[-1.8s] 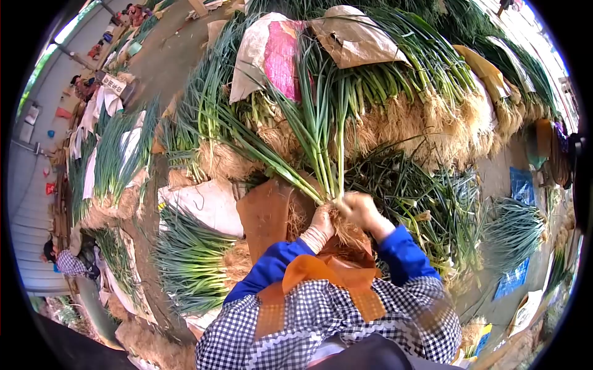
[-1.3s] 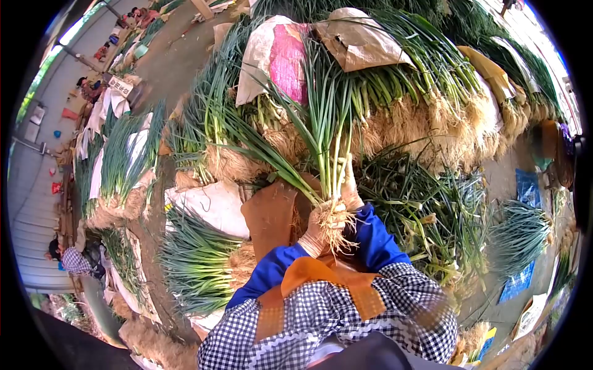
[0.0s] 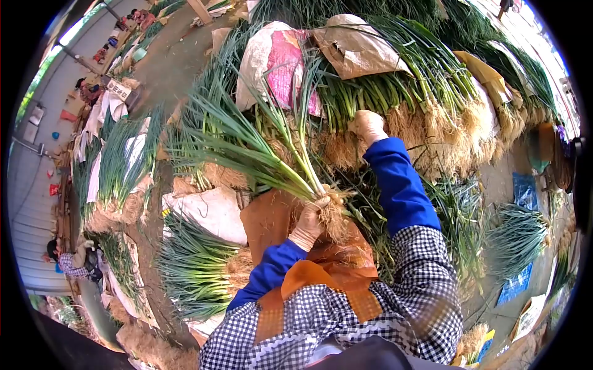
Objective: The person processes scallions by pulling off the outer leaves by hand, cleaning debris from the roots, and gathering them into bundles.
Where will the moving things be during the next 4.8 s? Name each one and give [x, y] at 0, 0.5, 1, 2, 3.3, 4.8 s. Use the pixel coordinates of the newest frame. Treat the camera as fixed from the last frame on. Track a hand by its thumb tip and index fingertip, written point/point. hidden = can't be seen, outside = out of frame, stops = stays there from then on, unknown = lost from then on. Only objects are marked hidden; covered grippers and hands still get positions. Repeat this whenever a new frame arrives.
large bunch of scallions: [287, 168] [307, 179] [311, 174] [304, 179] [305, 179] [305, 169]
left hand: [328, 199]/[329, 187] [342, 213]/[345, 208] [339, 215]/[342, 208] [331, 212]/[337, 206] [337, 211]/[341, 207] [332, 216]/[335, 207]
right hand: [349, 124]/[359, 123] [342, 198]/[346, 204] [343, 163]/[346, 170] [373, 220]/[384, 218] [393, 205]/[404, 201] [363, 222]/[372, 225]

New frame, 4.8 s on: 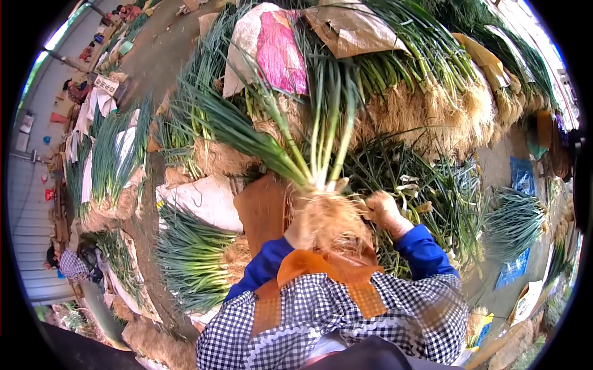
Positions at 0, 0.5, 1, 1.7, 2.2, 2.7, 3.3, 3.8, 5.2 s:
large bunch of scallions: [301, 153] [285, 149] [309, 167] [310, 163] [307, 160] [303, 165] [298, 164] [283, 159] [332, 159]
left hand: [331, 202]/[334, 192] [309, 179]/[320, 170] [344, 200]/[350, 197] [336, 195]/[342, 191] [326, 189]/[338, 185] [322, 202]/[332, 200] [313, 195]/[329, 192] [305, 195]/[316, 191] [337, 209]/[347, 208]
right hand: [362, 206]/[371, 209] [356, 100]/[367, 103] [352, 157]/[361, 167] [371, 181]/[375, 177] [389, 199]/[399, 195] [341, 151]/[332, 150] [376, 210]/[380, 220] [361, 227]/[364, 233] [351, 198]/[340, 172]

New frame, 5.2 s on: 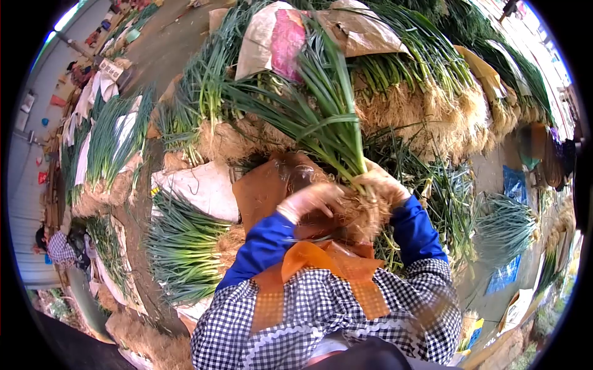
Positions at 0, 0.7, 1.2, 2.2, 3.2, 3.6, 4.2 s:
large bunch of scallions: [338, 143] [350, 136] [314, 102] [243, 119] [188, 212] [110, 260] [195, 270]
left hand: [340, 191]/[349, 194] [370, 160]/[371, 150] [339, 117]/[345, 121] [267, 113]/[269, 112] [161, 205]/[168, 199] [98, 247]/[101, 237] [207, 267]/[210, 267]
right hand: [355, 180]/[345, 157] [384, 208]/[382, 188] [362, 177]/[357, 165] [402, 202]/[399, 192] [227, 223]/[220, 215] [289, 182]/[286, 184] [335, 191]/[337, 191]

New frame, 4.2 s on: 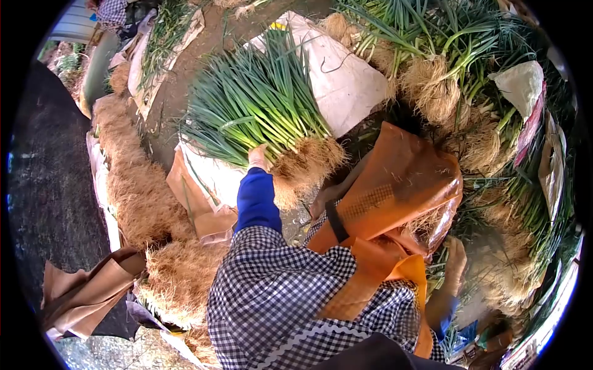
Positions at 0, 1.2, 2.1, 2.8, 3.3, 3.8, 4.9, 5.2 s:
large bunch of scallions: [248, 134] [245, 144] [253, 146] [259, 146] [259, 140] [260, 141] hidden hidden
left hand: [264, 143]/[266, 145] [262, 160]/[255, 156] [262, 160]/[263, 159] [294, 150]/[285, 148] [289, 148]/[291, 146] [281, 143]/[284, 145] [468, 256]/[482, 256] [451, 240]/[457, 239]
right hand: [453, 240]/[450, 238] [414, 177]/[410, 168] [306, 183]/[299, 180] [434, 164]/[429, 155] [477, 220]/[470, 224] [477, 233]/[470, 234] [443, 255]/[442, 253] [425, 282]/[423, 276]

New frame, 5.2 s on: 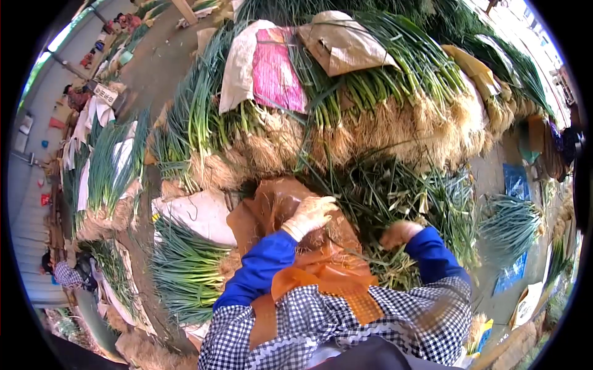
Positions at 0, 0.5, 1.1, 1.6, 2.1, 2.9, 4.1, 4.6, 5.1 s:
small bunch of scallions: hidden [326, 112] [337, 150] [330, 140] [327, 156] [326, 148] [320, 151] [307, 141] [322, 151]
left hand: [329, 217]/[335, 209] [325, 175]/[330, 170] [331, 195]/[339, 198] [332, 199]/[337, 208] [331, 197]/[334, 202] [323, 197]/[334, 205] [313, 197]/[321, 196] [290, 185]/[300, 187] [316, 194]/[321, 196]
right hand: [386, 246]/[384, 243] [335, 148]/[336, 153] [346, 196]/[348, 201] [336, 159]/[328, 162] [358, 185]/[354, 193] [326, 165]/[311, 174] [348, 193]/[350, 195] [351, 234]/[357, 228] [328, 190]/[340, 199]

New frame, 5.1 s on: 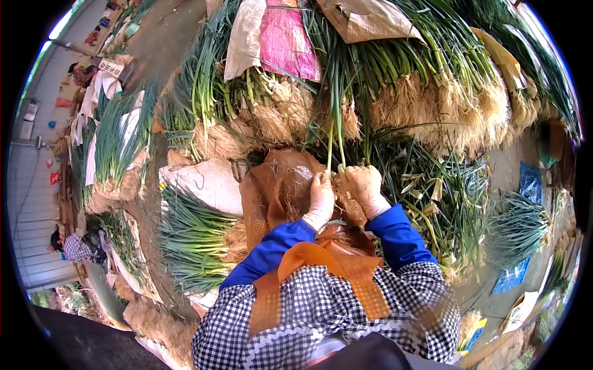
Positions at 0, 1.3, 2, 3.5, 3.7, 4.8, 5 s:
small bunch of scallions: [335, 125] [324, 112] [339, 132] [331, 128] [336, 134] stops
left hand: [326, 171]/[331, 173] [323, 168]/[327, 160] [349, 189]/[350, 186] [332, 181]/[339, 178] [346, 189]/[346, 184] [343, 187]/[343, 181] [340, 191]/[341, 182]
right hand: [339, 169]/[351, 179] [383, 216]/[388, 212] [349, 182]/[354, 185] [347, 164]/[345, 165] [343, 165]/[346, 168] [344, 175]/[354, 173] [342, 182]/[349, 190]

